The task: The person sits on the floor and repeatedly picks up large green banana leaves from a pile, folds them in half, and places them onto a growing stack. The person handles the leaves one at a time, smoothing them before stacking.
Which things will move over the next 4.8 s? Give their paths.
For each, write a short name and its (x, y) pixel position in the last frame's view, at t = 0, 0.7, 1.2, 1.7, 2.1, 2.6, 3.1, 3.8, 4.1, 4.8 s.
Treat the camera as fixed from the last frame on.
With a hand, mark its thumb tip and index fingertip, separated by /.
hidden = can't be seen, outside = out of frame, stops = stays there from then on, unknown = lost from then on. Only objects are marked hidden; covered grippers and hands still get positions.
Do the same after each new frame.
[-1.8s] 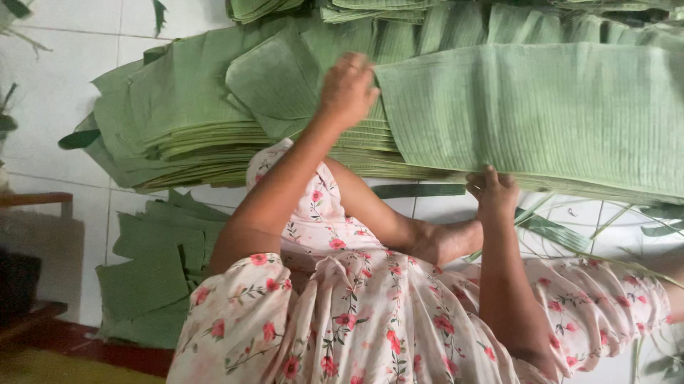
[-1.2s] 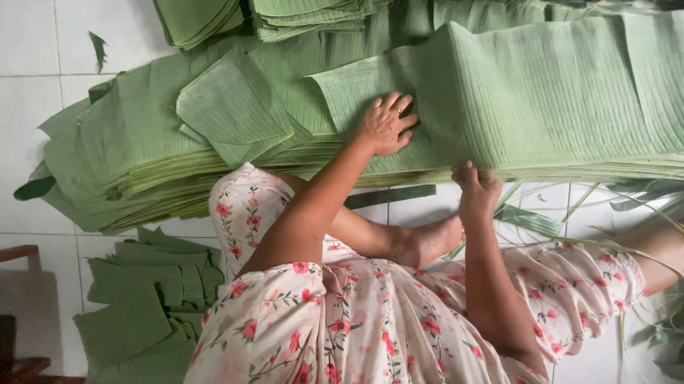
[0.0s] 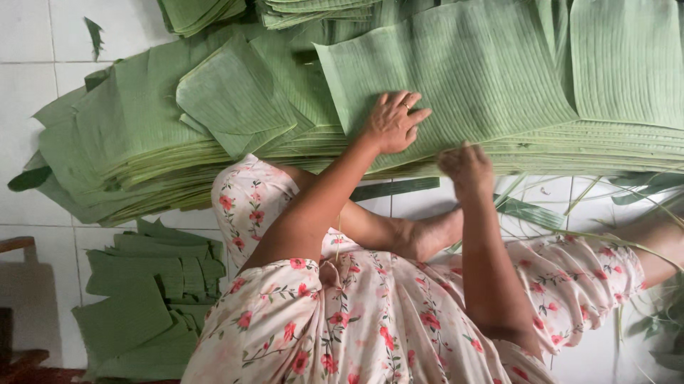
long banana leaf: (508, 73) (573, 118) (510, 80) (518, 78) (539, 93) (621, 117) (550, 100) (534, 93) (513, 97) (509, 82)
left hand: (412, 129)/(426, 112) (417, 137)/(414, 108) (346, 57)/(332, 36) (416, 134)/(427, 112) (420, 132)/(416, 101) (422, 135)/(422, 98) (404, 138)/(410, 144) (136, 278)/(105, 284) (288, 138)/(276, 111) (419, 129)/(429, 107)
right hand: (466, 144)/(458, 148) (524, 215)/(525, 213) (420, 161)/(419, 166) (468, 136)/(464, 141) (467, 163)/(462, 167) (587, 200)/(583, 209) (472, 149)/(472, 155) (489, 148)/(486, 151) (466, 146)/(459, 152) (484, 137)/(479, 141)

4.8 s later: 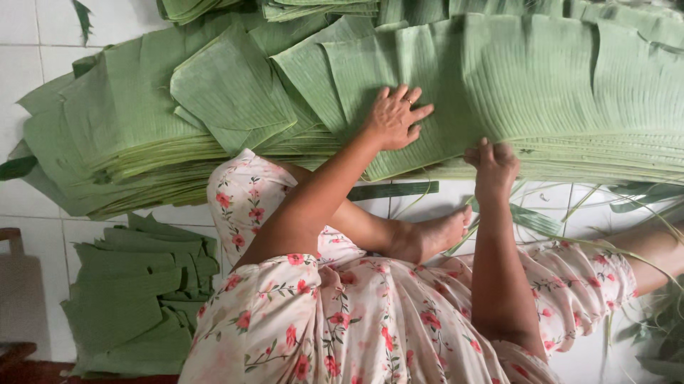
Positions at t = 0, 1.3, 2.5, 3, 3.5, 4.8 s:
long banana leaf: (513, 85) (485, 83) (505, 115) (539, 114) (568, 111) (403, 104)
torn banana leaf piece: hidden hidden (447, 117) (478, 172) (186, 154) (129, 304)
left hand: (419, 130)/(431, 107) (421, 134)/(435, 112) (439, 128)/(445, 119) (456, 177)/(470, 159) (224, 174)/(211, 155) (426, 127)/(434, 108)
right hand: (484, 140)/(480, 144) (436, 158)/(429, 164) (451, 185)/(448, 191) (517, 148)/(509, 156) (545, 153)/(532, 152) (425, 161)/(419, 154)

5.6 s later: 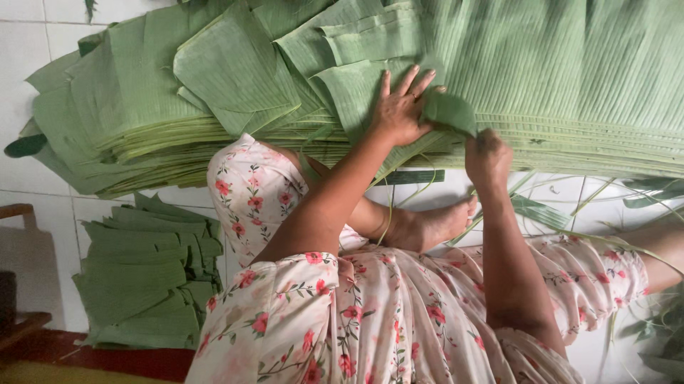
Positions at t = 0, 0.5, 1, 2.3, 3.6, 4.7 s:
stack of cut banana leaf sheets: (369, 69) (369, 69) (369, 69) (393, 103) (410, 100) (415, 105)
left hand: (436, 124)/(439, 88) (438, 117)/(441, 82) (423, 112)/(427, 69) (361, 88)/(342, 100) (382, 109)/(378, 110) (378, 84)/(390, 78)
right hand: (471, 136)/(481, 147) (630, 272)/(630, 274) (525, 190)/(558, 166) (623, 118)/(658, 96) (426, 132)/(431, 129) (445, 143)/(458, 127)

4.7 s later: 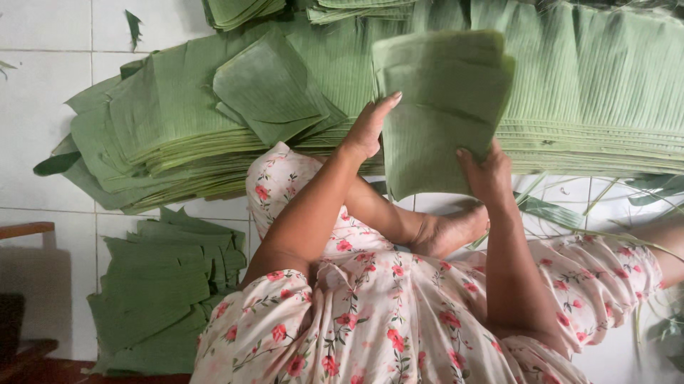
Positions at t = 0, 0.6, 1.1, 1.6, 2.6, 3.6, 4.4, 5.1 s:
stack of cut banana leaf sheets: (440, 107) (482, 75) (305, 54) outside (238, 12) stops
small bunch of banana leaf pieces: (271, 87) (271, 87) (271, 87) (271, 87) (278, 84) (430, 116) (545, 119) outside
left hand: (394, 101)/(403, 96) (417, 135)/(421, 128) (262, 86)/(255, 69) outside (238, 86)/(224, 71) (392, 111)/(385, 106) (399, 131)/(398, 118) (396, 141)/(392, 125)
right hand: (460, 151)/(471, 135) (483, 133)/(491, 121) (447, 138)/(447, 135) (462, 130)/(471, 132) (451, 146)/(456, 136) (496, 173)/(460, 152) (546, 162)/(555, 154) outside

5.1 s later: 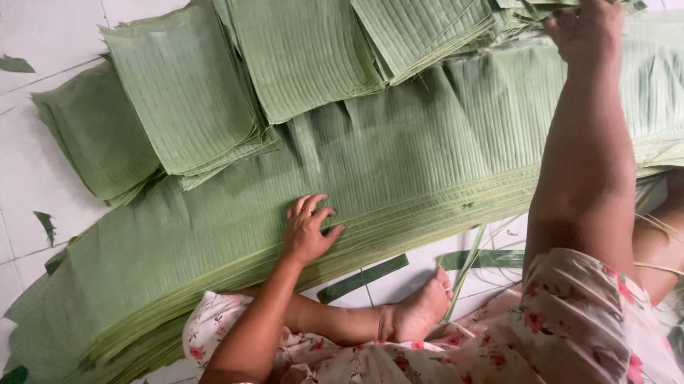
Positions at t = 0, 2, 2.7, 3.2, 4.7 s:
long banana leaf: hidden (435, 146) (430, 150) (441, 165) (491, 154)
left hand: (341, 228)/(331, 214) (349, 229)/(344, 215) (339, 226)/(337, 223) (396, 200)/(395, 175) (412, 222)/(421, 205)
right hand: outside (539, 148)/(532, 145) (402, 221)/(391, 225) (415, 234)/(408, 237) (472, 222)/(475, 225)

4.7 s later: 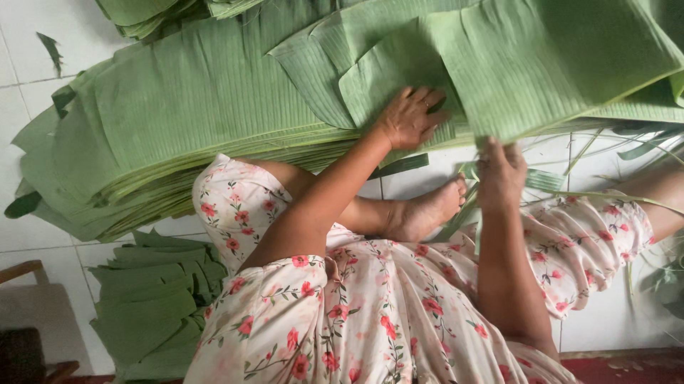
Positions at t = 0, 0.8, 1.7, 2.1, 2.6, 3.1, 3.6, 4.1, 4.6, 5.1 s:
long banana leaf: (545, 64) (522, 70) (542, 69) (579, 84) (506, 59) (512, 59) (578, 56) (521, 59) (508, 60) (505, 59)
left hand: (434, 129)/(448, 113) (420, 101)/(430, 67) (432, 126)/(445, 106) (439, 84)/(433, 35) (421, 100)/(431, 67) (418, 113)/(433, 92) (437, 122)/(448, 92) (364, 27)/outside (408, 101)/(414, 71) (420, 124)/(435, 108)
right hand: (496, 137)/(497, 141) (368, 172)/(367, 175) (487, 133)/(485, 144) (483, 185)/(484, 184) (371, 178)/(369, 185) (487, 164)/(479, 158) (555, 145)/(560, 138) (384, 167)/(382, 174) (462, 216)/(457, 208) (467, 125)/(463, 131)

